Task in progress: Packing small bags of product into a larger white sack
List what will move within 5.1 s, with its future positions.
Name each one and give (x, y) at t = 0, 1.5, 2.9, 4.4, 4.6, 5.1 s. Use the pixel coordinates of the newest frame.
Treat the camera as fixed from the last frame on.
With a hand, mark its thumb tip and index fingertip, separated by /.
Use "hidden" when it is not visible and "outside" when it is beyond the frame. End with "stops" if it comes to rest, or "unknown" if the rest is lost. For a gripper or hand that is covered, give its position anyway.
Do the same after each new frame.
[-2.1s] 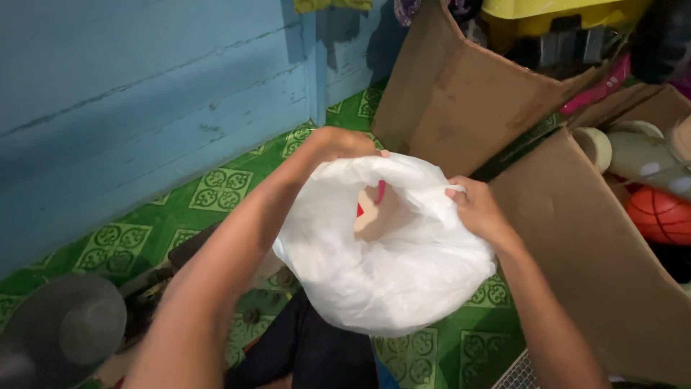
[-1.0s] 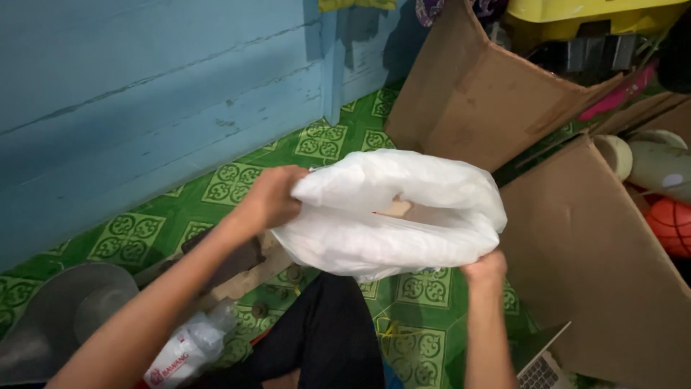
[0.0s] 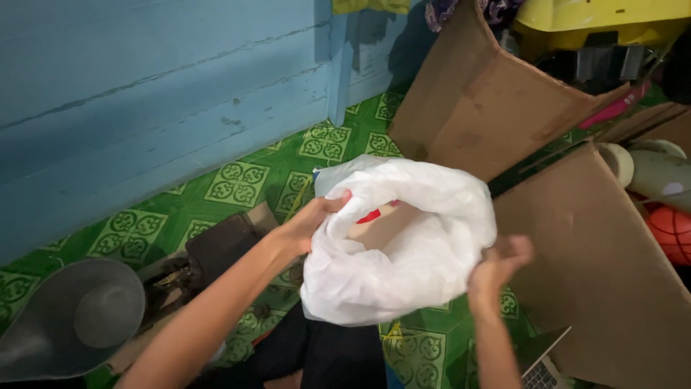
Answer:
left hand: (354, 190)/(365, 207) (337, 277)/(328, 264) (331, 293)/(339, 274) (336, 304)/(343, 279) (339, 309)/(344, 288) (333, 296)/(340, 279)
right hand: (487, 244)/(517, 237) (403, 170)/(409, 178) (383, 317)/(383, 293) (441, 334)/(478, 314) (448, 307)/(449, 285) (446, 270)/(436, 260)

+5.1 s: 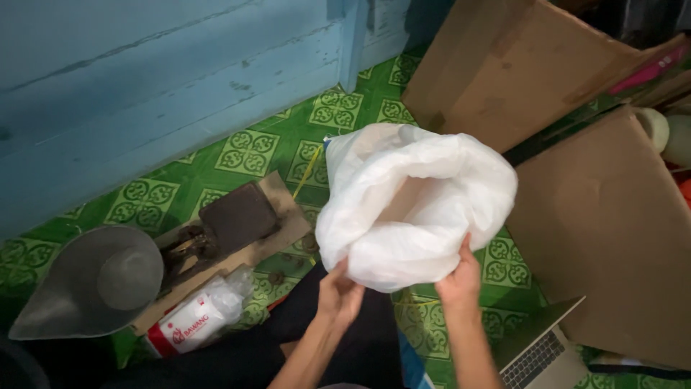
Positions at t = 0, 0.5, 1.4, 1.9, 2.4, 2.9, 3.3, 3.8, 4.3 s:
large white sack: (412, 205) (412, 202) (419, 199) (408, 194) (408, 190) (396, 193) (403, 194) (405, 194) (404, 189)
left hand: (350, 260)/(355, 244) (343, 235)/(354, 223) (352, 200)/(351, 199) (342, 182)/(353, 185) (340, 189)/(352, 195) (324, 183)/(335, 185) (363, 197)/(359, 167) (366, 136)/(373, 134) (370, 136)/(376, 146)
right hand: (464, 236)/(453, 226) (449, 228)/(436, 219) (469, 233)/(450, 227) (478, 221)/(456, 219) (449, 224)/(432, 223) (429, 234)/(420, 231) (431, 238)/(427, 235) (436, 237)/(436, 234) (477, 234)/(500, 226)

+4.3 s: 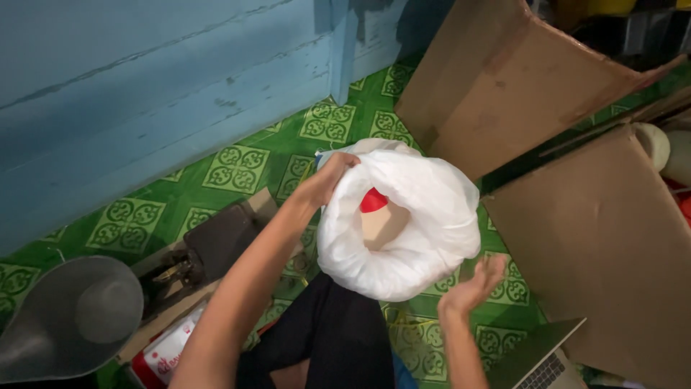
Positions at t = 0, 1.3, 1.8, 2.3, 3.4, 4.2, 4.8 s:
large white sack: (397, 219) (384, 221) (380, 221) (389, 212) (389, 218) (386, 218) (397, 227)
left hand: (360, 165)/(366, 174) (340, 170)/(334, 160) (358, 292)/(333, 291) (361, 269)/(352, 260) (348, 288)/(335, 263) (327, 243)/(337, 240) (319, 240)/(340, 232)
right hand: (474, 266)/(498, 256) (442, 168)/(443, 151) (430, 221)/(460, 214) (444, 204)/(437, 211) (423, 257)/(409, 261) (413, 258)/(404, 251) (447, 268)/(434, 261)

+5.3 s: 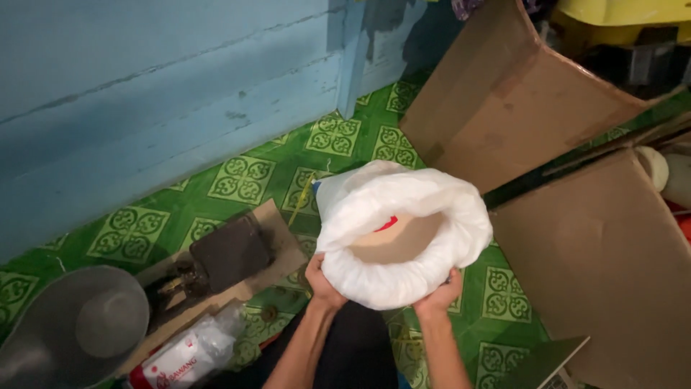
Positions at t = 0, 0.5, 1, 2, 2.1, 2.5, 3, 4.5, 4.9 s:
left hand: (330, 245)/(348, 237) (337, 258)/(345, 255) (362, 277)/(318, 260) (358, 279)/(342, 254) (359, 282)/(347, 254) (343, 281)/(334, 246) (345, 280)/(318, 245) (391, 182)/(383, 185) (382, 168)/(379, 170)
right hand: (452, 264)/(436, 258) (435, 270)/(424, 266) (425, 271)/(414, 261) (390, 216)/(370, 195) (393, 217)/(374, 198) (384, 211)/(383, 205) (378, 203)/(363, 172) (451, 202)/(442, 206) (447, 205)/(435, 212)

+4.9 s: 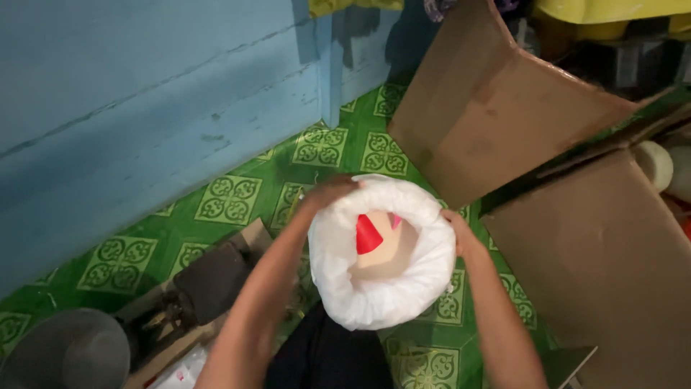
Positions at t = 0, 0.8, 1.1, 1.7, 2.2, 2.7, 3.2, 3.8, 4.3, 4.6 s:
large white sack: (381, 251) (380, 236) (381, 238) (379, 237) (378, 234) (376, 238) (377, 238) (375, 244) (375, 239) (371, 244)
left hand: (360, 185)/(359, 186) (360, 177)/(375, 169) (360, 188)/(376, 163) (338, 274)/(324, 273) (336, 272)/(333, 268) (343, 274)/(350, 263) (360, 278)/(357, 267) (350, 277)/(315, 255) (322, 244)/(320, 244) (330, 248)/(339, 247)
right hand: (437, 213)/(427, 221) (437, 219)/(442, 206) (435, 223)/(445, 205) (418, 279)/(430, 283) (395, 258)/(406, 265) (415, 281)/(413, 270) (411, 269)/(404, 254) (406, 279)/(428, 284) (394, 269)/(413, 273) (417, 284)/(412, 277)

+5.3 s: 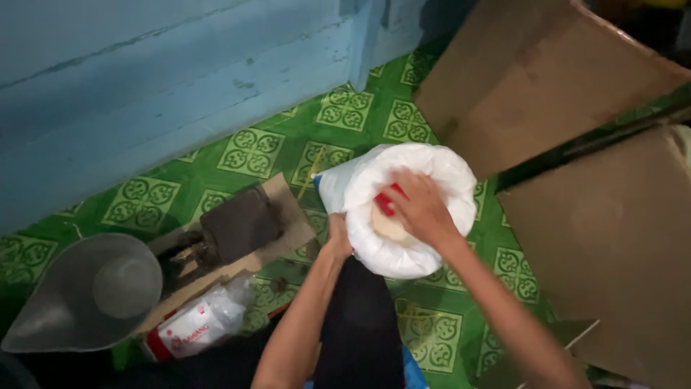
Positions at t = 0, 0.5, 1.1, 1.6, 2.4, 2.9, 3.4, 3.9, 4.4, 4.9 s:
left hand: (362, 206)/(372, 207) (356, 198)/(365, 203) (333, 201)/(327, 198) (402, 168)/(402, 144) (410, 152)/(398, 154) (392, 144)/(391, 141) (380, 265)/(355, 263) (381, 251)/(355, 262) (380, 275)/(376, 261) (376, 283)/(374, 266)
right hand: (391, 204)/(386, 185) (366, 166)/(362, 164) (358, 159)/(364, 145) (426, 169)/(434, 139) (427, 164)/(423, 173) (438, 157)/(447, 155) (427, 214)/(453, 219) (443, 216)/(447, 220) (452, 225)/(443, 226) (426, 254)/(442, 263)

